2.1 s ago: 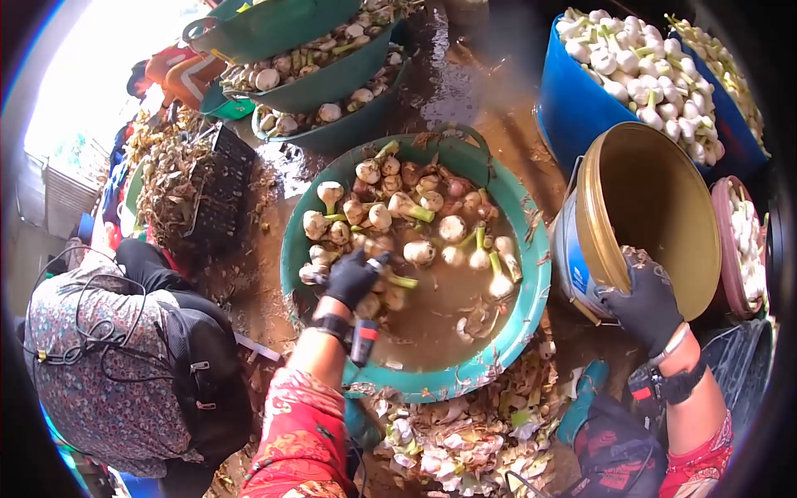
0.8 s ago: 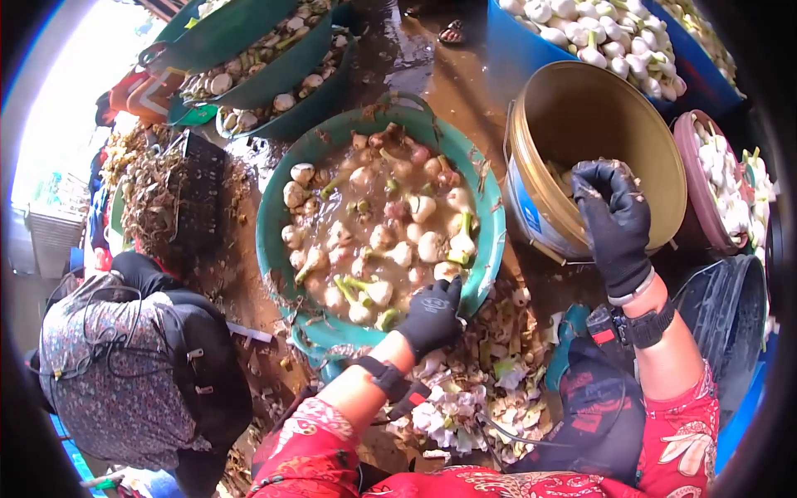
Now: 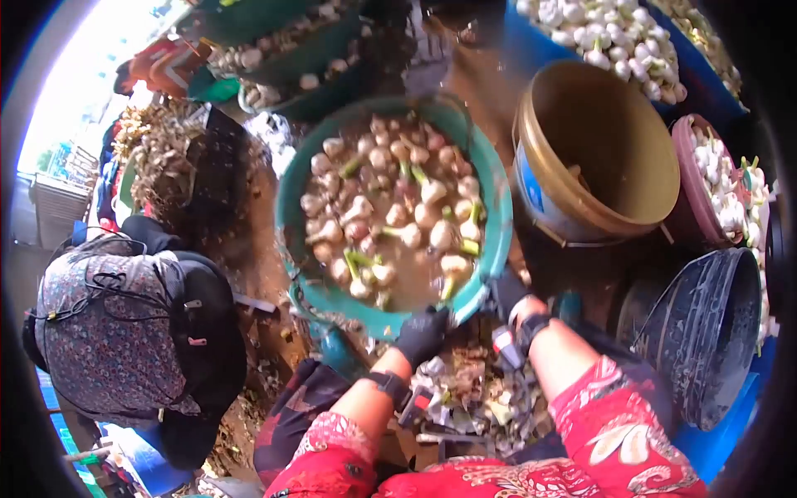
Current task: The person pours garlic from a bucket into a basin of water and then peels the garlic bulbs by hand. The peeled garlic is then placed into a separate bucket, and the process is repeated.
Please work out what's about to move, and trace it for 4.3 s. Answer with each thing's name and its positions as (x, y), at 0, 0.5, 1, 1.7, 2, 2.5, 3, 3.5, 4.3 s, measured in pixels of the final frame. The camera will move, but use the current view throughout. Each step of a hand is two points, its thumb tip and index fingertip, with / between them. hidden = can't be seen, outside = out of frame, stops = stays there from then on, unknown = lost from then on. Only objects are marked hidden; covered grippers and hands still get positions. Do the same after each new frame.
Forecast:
left hand: (445, 330)/(447, 316) (426, 338)/(419, 310) (448, 408)/(454, 372) (447, 443)/(441, 372) (449, 440)/(454, 378) (446, 438)/(456, 382) (441, 420)/(447, 366) (424, 337)/(411, 312) (486, 264)/(476, 235)
right hand: (479, 272)/(478, 270) (488, 293)/(485, 297) (475, 392)/(464, 374) (434, 487)/(419, 458) (435, 487)/(416, 460) (439, 471)/(425, 446) (468, 416)/(465, 385) (603, 301)/(595, 288) (597, 285)/(591, 266)

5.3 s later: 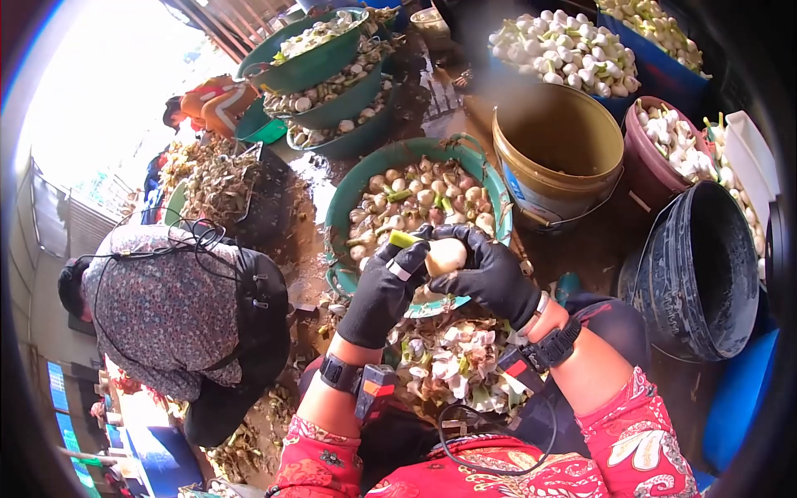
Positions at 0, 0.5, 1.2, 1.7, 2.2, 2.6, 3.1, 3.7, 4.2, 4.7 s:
garlic bulb with green stem: (443, 255) (436, 252) (448, 263) (429, 254) (435, 244) (427, 236) (484, 142) hidden hidden hidden
garlic bulb with thick green stem: hidden hidden hidden hidden hidden hidden hidden (454, 276) (467, 266) (460, 257)
left hand: (422, 258)/(429, 241) (415, 255)/(419, 245) (425, 267)/(430, 243) (397, 248)/(411, 238) (402, 245)/(417, 237) (395, 243)/(406, 232) (430, 159)/(445, 143) (452, 286)/(450, 269) (430, 258)/(427, 226) (432, 257)/(436, 248)
right hand: (437, 283)/(433, 234) (445, 240)/(431, 233) (456, 239)/(435, 251) (475, 326)/(475, 315) (481, 234)/(479, 234) (509, 274)/(513, 272) (518, 294)/(517, 282) (525, 253)/(528, 238) (453, 297)/(455, 253) (446, 281)/(454, 237)

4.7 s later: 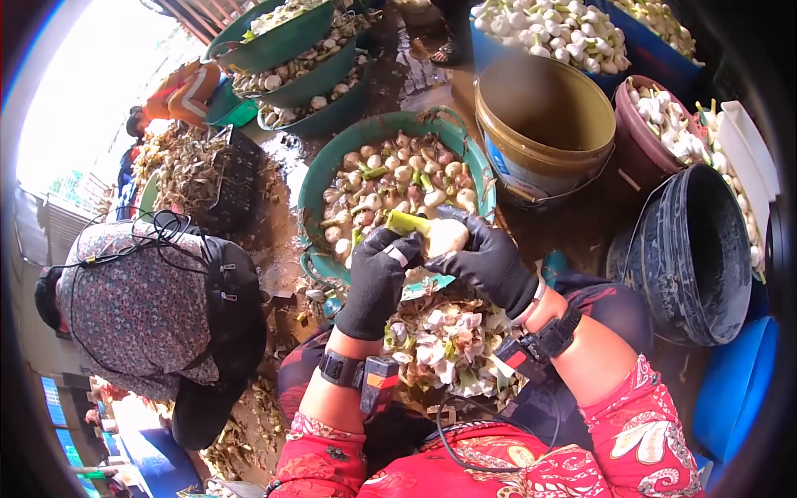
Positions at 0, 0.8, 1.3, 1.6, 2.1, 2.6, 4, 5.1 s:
garlic bulb with thick green stem: (445, 238) (452, 275) (447, 268) (406, 234) (443, 223) (442, 210) (493, 87) hidden
left hand: (413, 239)/(417, 228) (418, 263)/(425, 251) (422, 256)/(425, 246) (379, 234)/(388, 223) (412, 239)/(412, 221) (414, 234)/(416, 217) (445, 150)/(450, 119) (417, 246)/(419, 224)
right hand: (430, 265)/(437, 216) (452, 250)/(434, 273) (446, 252)/(433, 250) (463, 309)/(463, 301) (455, 236)/(466, 225) (465, 216)/(478, 214) (499, 233)/(503, 240) (441, 278)/(436, 228)

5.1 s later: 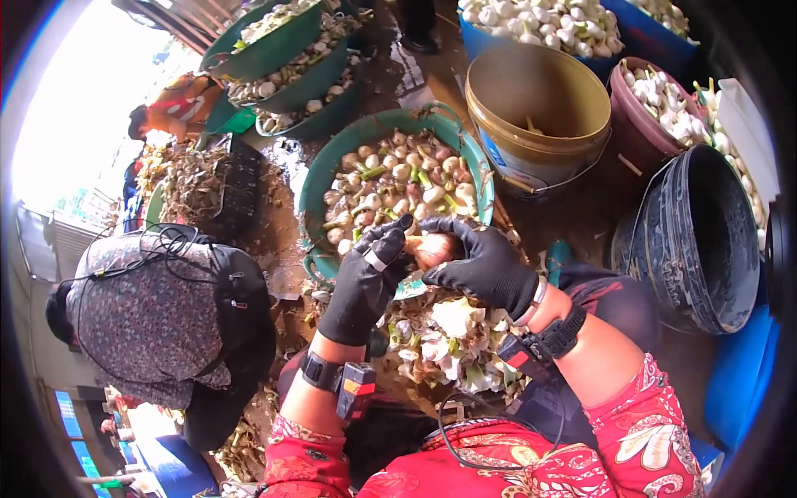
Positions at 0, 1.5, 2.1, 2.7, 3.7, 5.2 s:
reddish garlic bulb: (435, 251) (430, 251) (461, 299) (523, 291) (397, 336) (529, 45)
left hand: (405, 245)/(408, 223) (409, 264)/(409, 255) (433, 298)/(434, 253) (505, 327)/(512, 301) (377, 326)/(371, 300) (428, 176)/(433, 166)
right hand: (431, 276)/(425, 226) (430, 245)/(424, 258) (462, 270)/(452, 290) (513, 243)/(496, 244) (422, 345)/(406, 319) (500, 225)/(501, 225)

